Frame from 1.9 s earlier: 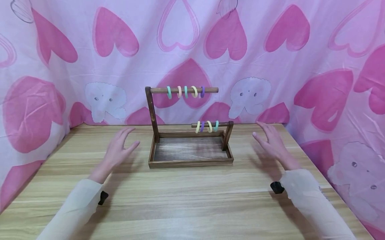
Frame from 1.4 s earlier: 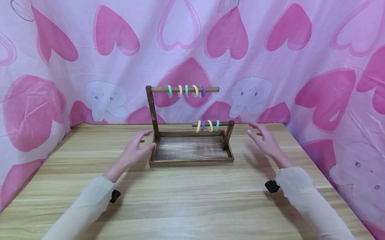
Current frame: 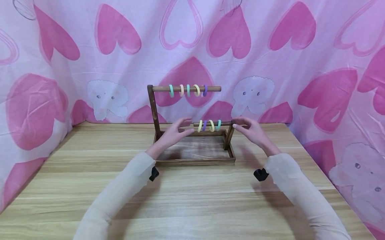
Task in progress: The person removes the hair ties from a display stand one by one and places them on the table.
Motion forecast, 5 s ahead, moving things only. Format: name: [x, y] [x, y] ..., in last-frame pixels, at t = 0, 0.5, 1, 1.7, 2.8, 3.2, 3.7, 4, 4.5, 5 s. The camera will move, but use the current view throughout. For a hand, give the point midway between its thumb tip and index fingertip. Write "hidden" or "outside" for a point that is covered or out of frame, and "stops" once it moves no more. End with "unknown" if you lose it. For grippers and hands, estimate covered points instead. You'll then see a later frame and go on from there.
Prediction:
yellow hair tie: [200, 126] [201, 124] [200, 124] [196, 123] [176, 133] [168, 143] [162, 153] [157, 156] [149, 166] [139, 174]
left hand: [194, 123] [202, 123] [203, 124] [199, 123] [178, 133] [171, 142] [165, 153] [160, 159] [152, 168] [143, 176]

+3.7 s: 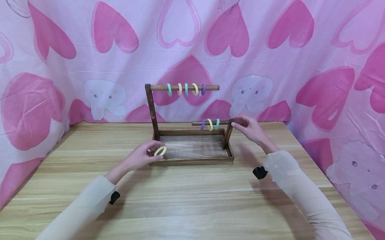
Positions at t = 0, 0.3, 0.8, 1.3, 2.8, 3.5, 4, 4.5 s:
yellow hair tie: [160, 152] [155, 156] [147, 165] [137, 173] [124, 175] stops
left hand: [163, 153] [158, 158] [150, 168] [141, 176] [134, 171] [161, 159] [175, 152] [185, 138]

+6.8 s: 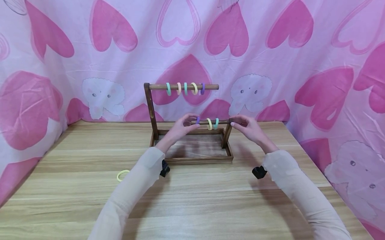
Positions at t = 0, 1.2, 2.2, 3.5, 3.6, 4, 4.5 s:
purple hair tie: [198, 121] [185, 122] [180, 135] [170, 152] [168, 154] [164, 160] [158, 167]
left hand: [199, 121] [188, 122] [183, 135] [173, 153] [172, 155] [168, 161] [161, 169]

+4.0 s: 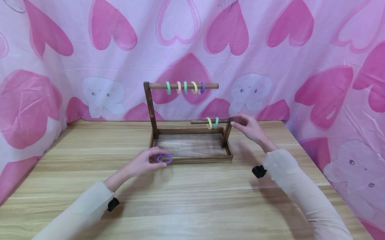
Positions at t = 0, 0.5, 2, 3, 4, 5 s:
purple hair tie: [164, 159] [158, 167] [147, 173] [146, 175] [146, 175] hidden
left hand: [168, 160] [161, 168] [151, 175] [155, 164] [179, 150] [190, 132]

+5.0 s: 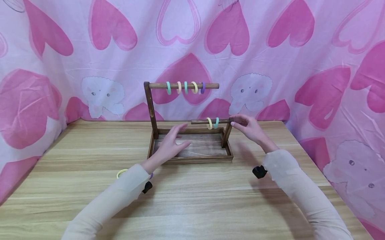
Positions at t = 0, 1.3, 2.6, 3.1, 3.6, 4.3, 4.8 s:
yellow hair tie: [210, 123] [210, 123] [208, 122] [205, 121] [200, 121] [191, 121] [184, 124]
left hand: [190, 132] [211, 119] [211, 122] [208, 121] [202, 120] [194, 120] [187, 123]

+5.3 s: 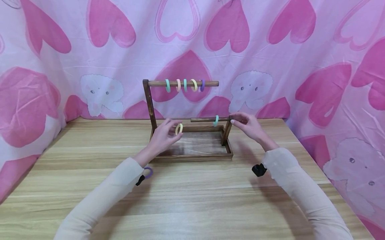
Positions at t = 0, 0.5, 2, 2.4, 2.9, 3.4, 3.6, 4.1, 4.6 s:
yellow hair tie: [179, 129] [178, 137] [171, 160] [167, 166] [166, 170] stops
left hand: [183, 129] [182, 137] [174, 161] [171, 168] [169, 172] [169, 173] [169, 173] [172, 173] [181, 163]

